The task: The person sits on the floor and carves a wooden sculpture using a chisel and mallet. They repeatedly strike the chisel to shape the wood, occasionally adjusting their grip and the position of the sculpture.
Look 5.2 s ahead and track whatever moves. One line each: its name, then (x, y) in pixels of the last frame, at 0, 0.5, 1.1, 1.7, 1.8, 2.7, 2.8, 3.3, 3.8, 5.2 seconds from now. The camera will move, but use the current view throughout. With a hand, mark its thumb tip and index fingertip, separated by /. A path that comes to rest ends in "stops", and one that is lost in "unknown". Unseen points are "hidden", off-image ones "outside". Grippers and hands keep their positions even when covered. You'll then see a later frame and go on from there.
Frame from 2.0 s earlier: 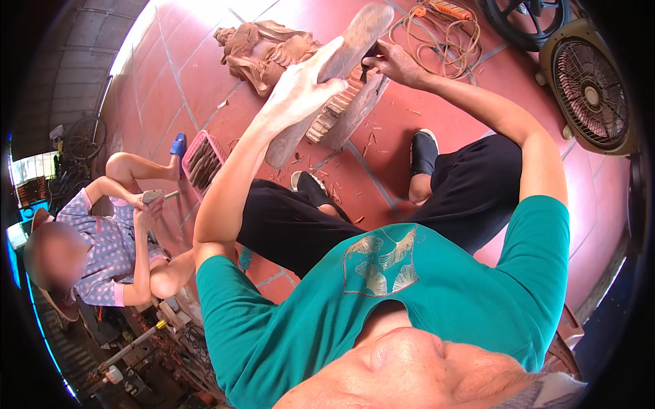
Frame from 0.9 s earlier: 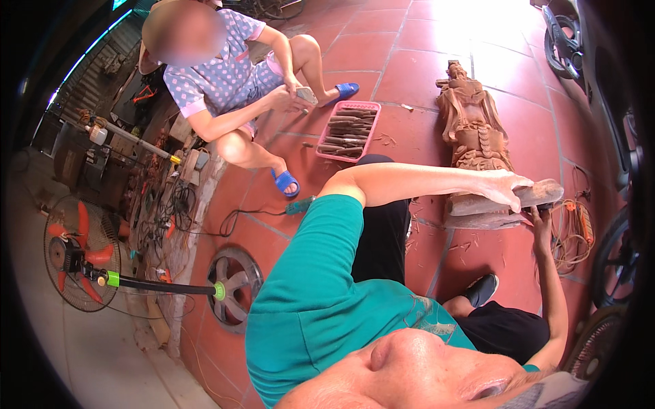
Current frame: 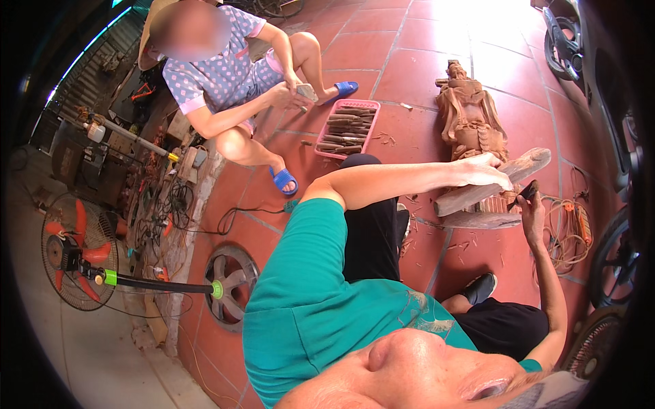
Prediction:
long wooden mallet: (493, 184) (486, 185) (486, 187) (488, 187) (484, 183) (467, 193) (467, 196) (470, 175) (464, 185) (475, 179)
black-handled chisel: (524, 195) (525, 193) (528, 194) (532, 197) (528, 195) (515, 186) (513, 184) (505, 183) (520, 186) (507, 188)
left hand: (511, 188)/(504, 186) (503, 188)/(497, 186) (505, 189)/(496, 188) (505, 191)/(498, 189) (500, 188)/(494, 185) (470, 204)/(468, 200) (469, 209)/(468, 200) (471, 196)/(469, 174) (469, 196)/(468, 185) (478, 207)/(472, 174)
right hand: (521, 197)/(529, 184) (521, 195)/(529, 182) (524, 195)/(527, 189) (526, 195)/(530, 191) (521, 193)/(526, 188) (508, 188)/(517, 179) (507, 187)/(516, 179) (499, 193)/(506, 180) (512, 189)/(519, 185) (502, 195)/(508, 183)

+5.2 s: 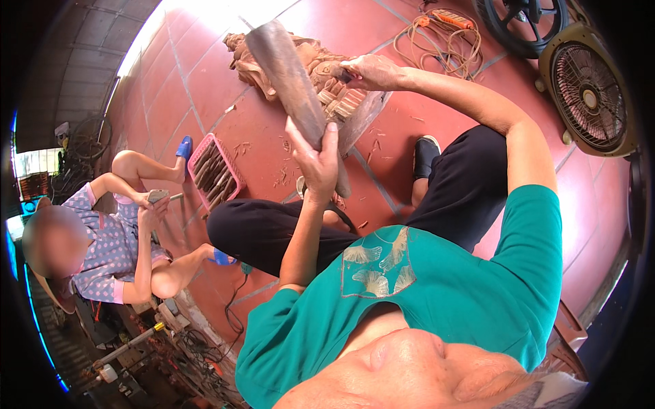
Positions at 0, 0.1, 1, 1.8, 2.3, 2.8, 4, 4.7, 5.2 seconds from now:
long wooden mallet: (304, 110) (332, 116) (322, 120) (339, 118) (334, 119) (327, 117) (330, 113) (317, 111) (330, 114)
black-handled chisel: (348, 76) (350, 75) (364, 66) (363, 76) (356, 75) (368, 63) (361, 70) (352, 75) (353, 77)
left hand: (331, 124)/(299, 109) (347, 128)/(320, 109) (335, 129)/(323, 114) (352, 132)/(325, 106) (347, 132)/(327, 109) (342, 129)/(325, 109) (347, 131)/(318, 106) (339, 128)/(304, 107) (348, 127)/(315, 109)
right hand: (350, 85)/(344, 72) (351, 85)/(344, 71) (361, 77)/(363, 65) (358, 89)/(356, 74) (357, 88)/(353, 73) (365, 73)/(368, 60) (361, 82)/(359, 70) (355, 86)/(357, 73) (353, 86)/(357, 75)

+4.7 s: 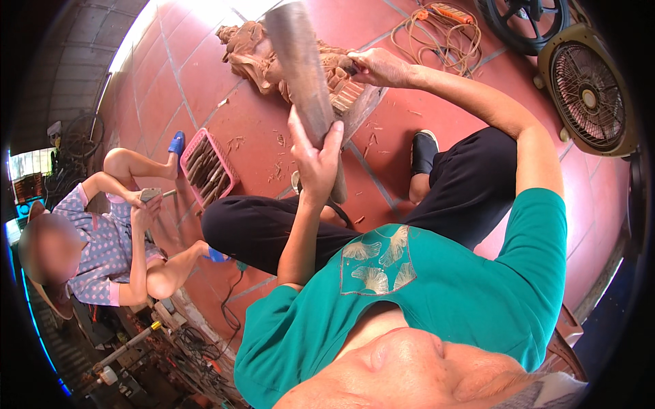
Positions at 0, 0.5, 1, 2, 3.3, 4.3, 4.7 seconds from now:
long wooden mallet: (314, 105) (328, 108) (322, 111) (305, 65) (325, 60) (337, 74) (343, 65)
black-handled chisel: (350, 67) (350, 70) (366, 51) (365, 55) (398, 60) (376, 60) (374, 62)
left hand: (338, 123)/(301, 101) (347, 121)/(312, 102) (337, 119)/(315, 99) (331, 50)/outside (345, 47)/(331, 16) (354, 78)/(345, 41) (357, 71)/(354, 34)
right hand: (353, 79)/(355, 66) (350, 79)/(355, 68) (362, 58)/(366, 52) (359, 62)/(364, 54) (394, 57)/(394, 49) (370, 63)/(373, 52) (369, 64)/(372, 55)

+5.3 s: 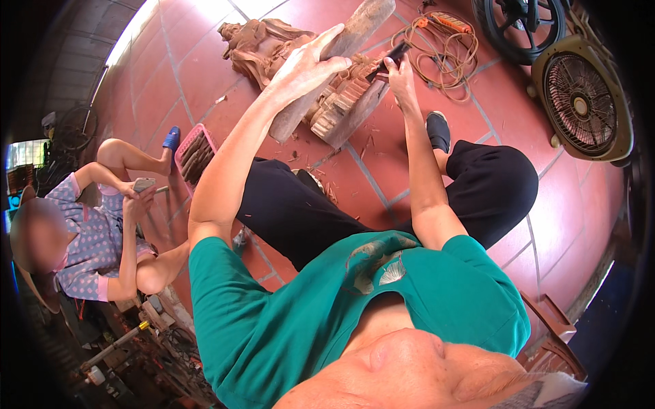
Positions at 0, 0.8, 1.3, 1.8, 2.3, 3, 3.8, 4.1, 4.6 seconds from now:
long wooden mallet: (330, 67) (338, 66) (330, 67) (334, 69) (331, 73) (325, 69) (327, 75) (320, 68) (302, 64)
black-handled chisel: (389, 60) (394, 61) (376, 53) (379, 57) (369, 60) (381, 54) (373, 53) (359, 53) (378, 58)
left hand: (351, 64)/(340, 28) (358, 69)/(352, 28) (357, 60)/(344, 17) (348, 69)/(345, 29) (348, 70)/(345, 35) (342, 67)/(335, 28) (347, 67)/(342, 31) (341, 59)/(331, 26) (325, 50)/(311, 24)
right hand: (386, 58)/(386, 55) (389, 58)/(389, 57) (369, 56)/(376, 52) (370, 57)/(377, 53) (361, 60)/(367, 53) (376, 51)/(376, 52) (366, 55)/(371, 51) (354, 54)/(362, 49) (375, 56)/(376, 61)

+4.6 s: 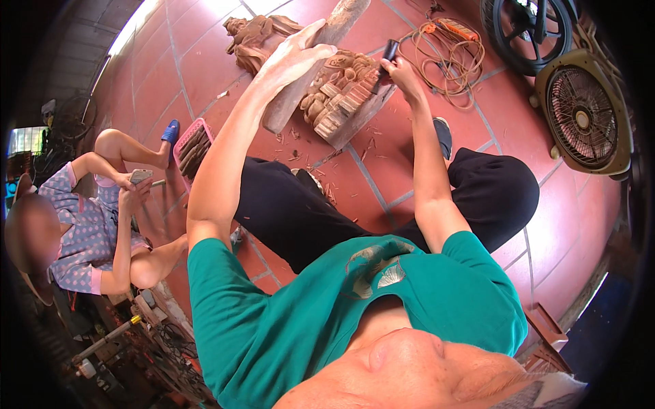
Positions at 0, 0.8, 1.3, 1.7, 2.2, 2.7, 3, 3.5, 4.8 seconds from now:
long wooden mallet: (311, 61) (318, 64) (303, 72) (305, 74) (309, 71) (303, 75) (307, 74) (294, 75) (324, 134)
black-handled chisel: (387, 60) (395, 75) (402, 67) (379, 65) (388, 65) (401, 77) (397, 78) (413, 67) (360, 51)
left hand: (337, 49)/(323, 21) (338, 57)/(326, 25) (321, 61)/(311, 27) (323, 62)/(312, 30) (324, 63)/(316, 27) (318, 64)/(310, 30) (320, 64)/(312, 30) (319, 55)/(311, 52) (343, 141)/(334, 138)
right hand: (384, 58)/(384, 62) (373, 79)/(388, 73) (386, 73)/(401, 67) (375, 70)/(385, 61) (377, 71)/(391, 66) (382, 80)/(393, 83) (390, 87)/(397, 83) (409, 59)/(411, 56) (351, 58)/(350, 37)

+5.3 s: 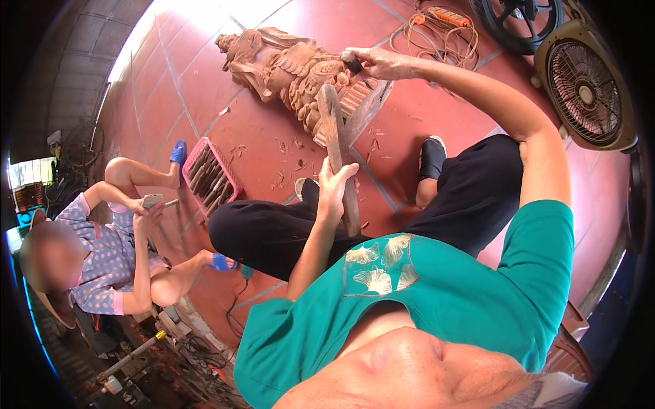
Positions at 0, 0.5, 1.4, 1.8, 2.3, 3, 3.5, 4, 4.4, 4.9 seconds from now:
long wooden mallet: (340, 156) (340, 156) (340, 156) (330, 133) (328, 132) (335, 135) (336, 141) (335, 131) (297, 74) (304, 70)
black-handled chisel: (353, 65) (351, 70) (347, 74) (347, 82) (345, 82) (347, 83) (366, 57) (364, 64) (357, 63) (362, 60)
left hand: (356, 163)/(347, 160) (357, 166)/(348, 164) (357, 164)/(347, 159) (353, 152)/(335, 138) (351, 150)/(328, 135) (356, 153)/(338, 139) (353, 153)/(341, 141) (353, 150)/(336, 132) (321, 87)/(297, 51) (330, 75)/(312, 39)
right hand: (352, 75)/(345, 67) (359, 73)/(337, 66) (362, 76)/(338, 73) (355, 84)/(335, 78) (352, 89)/(335, 80) (353, 89)/(333, 82) (366, 65)/(360, 56) (362, 73)/(352, 64) (351, 74)/(350, 68) (356, 64)/(357, 63)

